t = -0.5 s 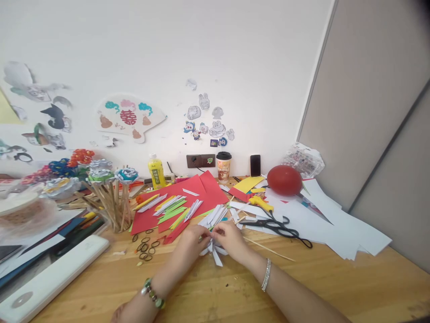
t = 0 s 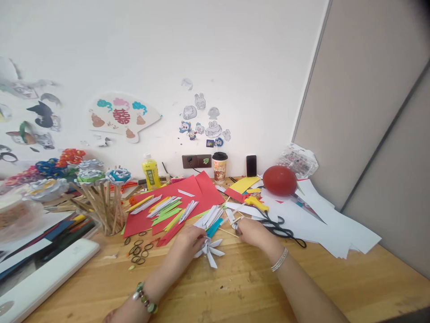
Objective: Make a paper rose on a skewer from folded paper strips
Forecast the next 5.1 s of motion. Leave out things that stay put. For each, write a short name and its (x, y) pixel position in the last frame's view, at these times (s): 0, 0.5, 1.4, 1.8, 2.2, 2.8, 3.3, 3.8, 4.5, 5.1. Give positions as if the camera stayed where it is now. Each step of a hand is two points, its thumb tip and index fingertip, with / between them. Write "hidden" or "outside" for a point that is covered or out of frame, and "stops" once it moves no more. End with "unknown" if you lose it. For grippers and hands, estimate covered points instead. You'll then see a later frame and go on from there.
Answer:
right hand: (244, 235)/(240, 239) (240, 223)/(235, 226) (211, 229)/(209, 234) (207, 234)/(208, 236) (208, 231)/(210, 236) (208, 235)/(205, 237) (209, 234)/(210, 238) (218, 222)/(220, 227) (221, 221)/(223, 226) (221, 222)/(223, 227)

